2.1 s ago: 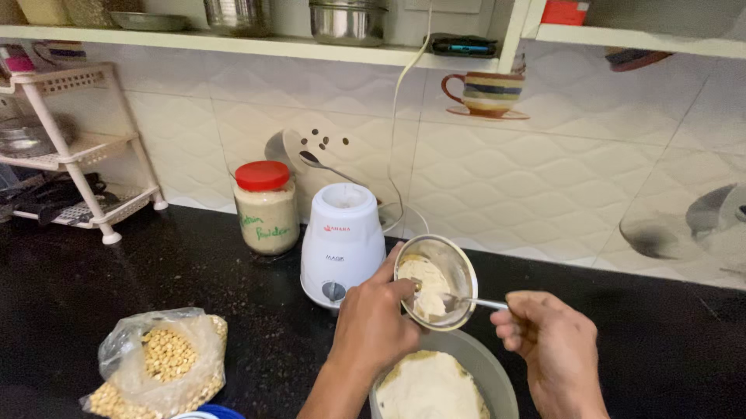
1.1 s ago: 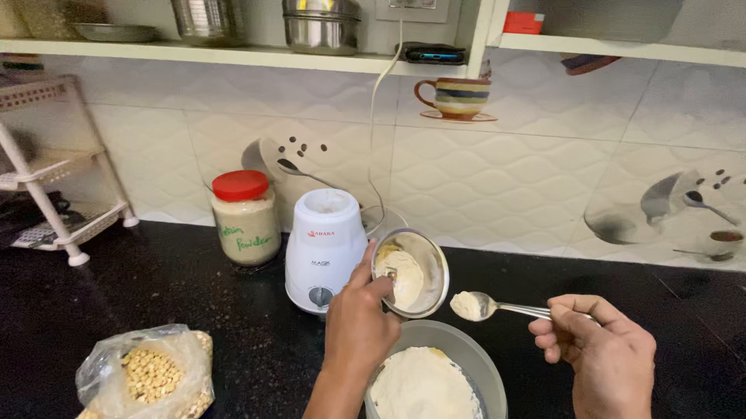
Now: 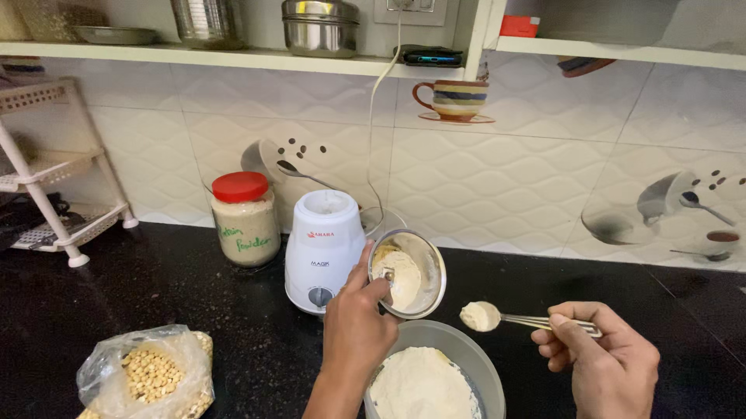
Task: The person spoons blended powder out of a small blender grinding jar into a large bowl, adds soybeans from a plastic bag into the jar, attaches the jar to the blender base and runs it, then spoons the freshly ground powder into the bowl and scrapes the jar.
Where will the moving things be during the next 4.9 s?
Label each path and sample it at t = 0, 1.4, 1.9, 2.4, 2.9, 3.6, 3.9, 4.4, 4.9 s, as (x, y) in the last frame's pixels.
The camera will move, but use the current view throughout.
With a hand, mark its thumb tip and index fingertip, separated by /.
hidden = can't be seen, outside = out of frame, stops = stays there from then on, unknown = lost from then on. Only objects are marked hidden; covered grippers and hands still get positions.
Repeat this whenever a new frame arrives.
small steel grinding jar: (406, 274) (418, 272) (425, 280) (415, 280) (404, 275) (396, 271) (398, 273) (399, 273) (424, 288)
steel spoon: (525, 320) (462, 289) (451, 304) (472, 302) (522, 303) (530, 321) (522, 327) (506, 335) (478, 301)
left hand: (382, 313)/(382, 307) (391, 313)/(393, 302) (398, 315)/(401, 305) (392, 312)/(390, 306) (381, 318)/(381, 313) (374, 317)/(375, 308) (375, 319)/(377, 310) (377, 316)/(378, 310) (397, 324)/(402, 314)
right hand: (561, 318)/(552, 312) (480, 291)/(478, 283) (473, 302)/(463, 301) (522, 306)/(506, 308) (568, 307)/(560, 305) (563, 321)/(558, 318) (548, 325)/(543, 321) (521, 330)/(523, 327) (503, 303)/(500, 295)

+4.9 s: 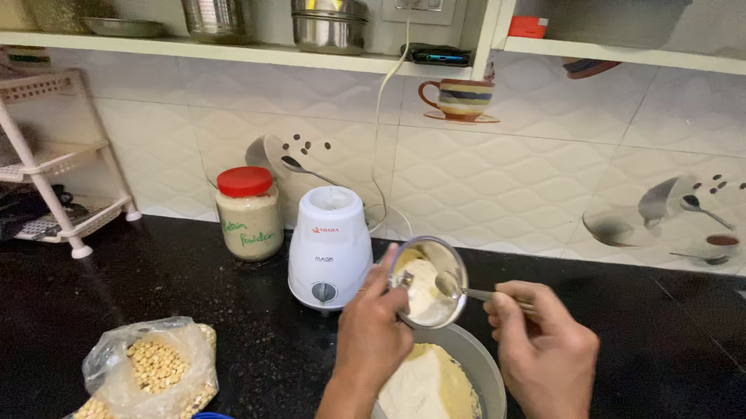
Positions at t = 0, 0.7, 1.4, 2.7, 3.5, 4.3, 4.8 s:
small steel grinding jar: (427, 282) (445, 296) (416, 289) (416, 300) (418, 303) stops
steel spoon: (480, 294) (460, 318) (500, 323) (505, 367) (502, 355) (437, 329) (462, 334)
left hand: (399, 317)/(405, 307) (415, 328)/(422, 317) (394, 325)/(393, 319) (395, 338)/(394, 331) stops
right hand: (505, 297)/(502, 289) (495, 318)/(481, 319) (553, 328)/(536, 327) (536, 383)/(531, 377) (538, 367)/(532, 356) (461, 327)/(450, 327) (509, 344)/(492, 344)

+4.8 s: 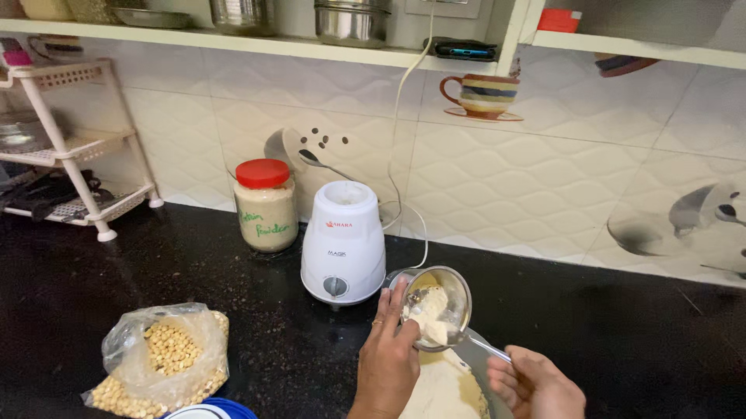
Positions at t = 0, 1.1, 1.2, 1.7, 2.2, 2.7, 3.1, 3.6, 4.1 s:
steel spoon: (476, 339) (529, 377) (522, 383) (510, 386) (523, 373) (459, 309) (453, 324) (444, 331) (469, 312)
right hand: (524, 352)/(507, 350) (568, 384)/(563, 382) (562, 387)/(557, 388) (544, 386)/(542, 381) (560, 377)/(561, 373) (471, 321)/(471, 305) (470, 332)/(470, 321) (466, 331)/(455, 333) (505, 327)/(490, 321)

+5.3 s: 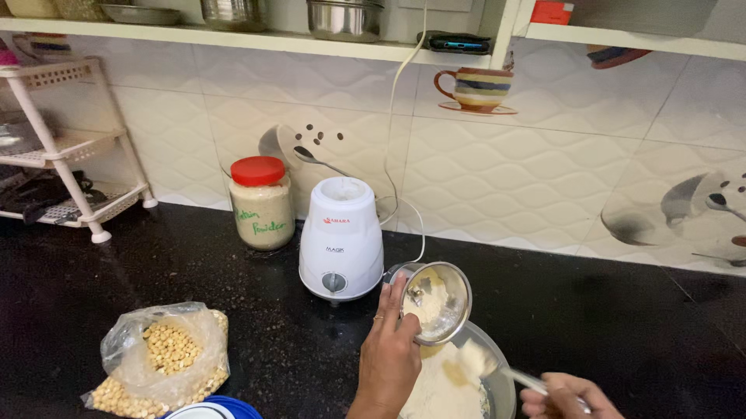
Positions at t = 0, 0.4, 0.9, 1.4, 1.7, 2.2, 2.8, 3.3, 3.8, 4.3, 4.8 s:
steel spoon: (520, 377) (535, 366) (519, 368) (487, 319) (462, 298) (447, 322) (460, 302) (503, 331) (531, 360) (523, 365) (512, 370)
right hand: (561, 379)/(554, 381) (577, 371)/(572, 371) (545, 363)/(544, 362) (518, 327)/(513, 315) (485, 320)/(475, 289) (471, 320)/(461, 319) (496, 317)/(475, 310) (562, 353)/(542, 346) (580, 373)/(565, 368) (556, 359)/(548, 359) (535, 364)/(532, 364)

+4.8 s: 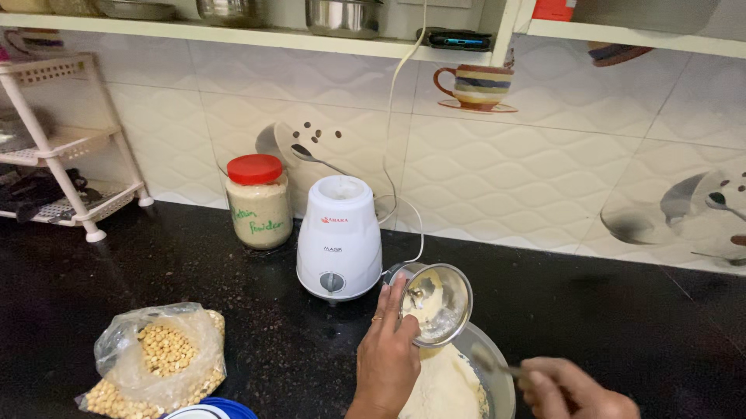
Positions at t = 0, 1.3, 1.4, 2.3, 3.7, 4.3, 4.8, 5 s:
small steel grinding jar: (434, 304) (438, 305) (438, 305) (438, 305) (437, 306) (439, 306) (453, 297) (456, 290)
steel spoon: (513, 371) (452, 322) (449, 323) (480, 329) (491, 321) (464, 327) (453, 300) (479, 277)
left hand: (407, 339)/(406, 336) (410, 334)/(409, 335) (409, 336)/(411, 334) (410, 333)/(410, 336) (407, 339)/(407, 339) (405, 339)/(406, 338) (407, 329)/(412, 323) (405, 325)/(411, 320)
right hand: (537, 365)/(534, 365) (473, 322)/(466, 320) (472, 320)/(461, 319) (530, 344)/(511, 339) (528, 333)/(518, 316) (485, 335)/(479, 323) (495, 322)/(470, 295) (521, 302)/(503, 276)

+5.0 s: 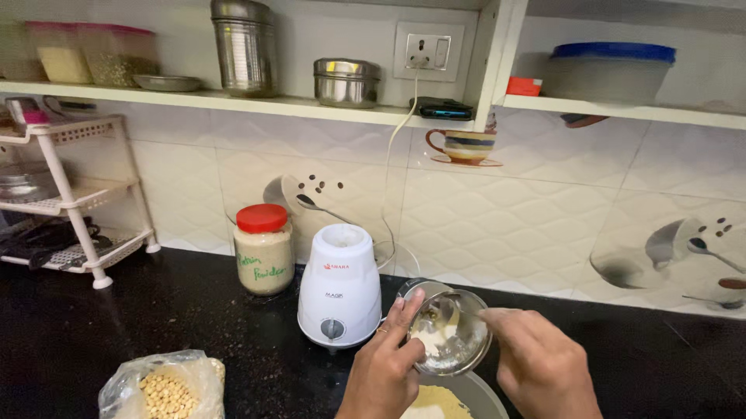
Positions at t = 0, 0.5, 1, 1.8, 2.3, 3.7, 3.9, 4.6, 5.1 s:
small steel grinding jar: (449, 329) (455, 318) (456, 315) (460, 306) (461, 303) (440, 355) stops
steel spoon: (469, 317) (481, 330) (485, 316) (490, 311) (488, 316) (499, 376) (497, 393) outside outside
left hand: (404, 363)/(408, 358) (410, 348)/(414, 347) (413, 345)/(417, 342) (414, 335)/(417, 336) (415, 331)/(418, 332) (406, 379)/(406, 384) stops
right hand: (507, 340)/(489, 315) (501, 355)/(488, 323) (510, 339)/(496, 314) (521, 332)/(508, 305) (506, 326)/(501, 308) (554, 394)/(538, 392) (550, 412)/(536, 408) outside outside

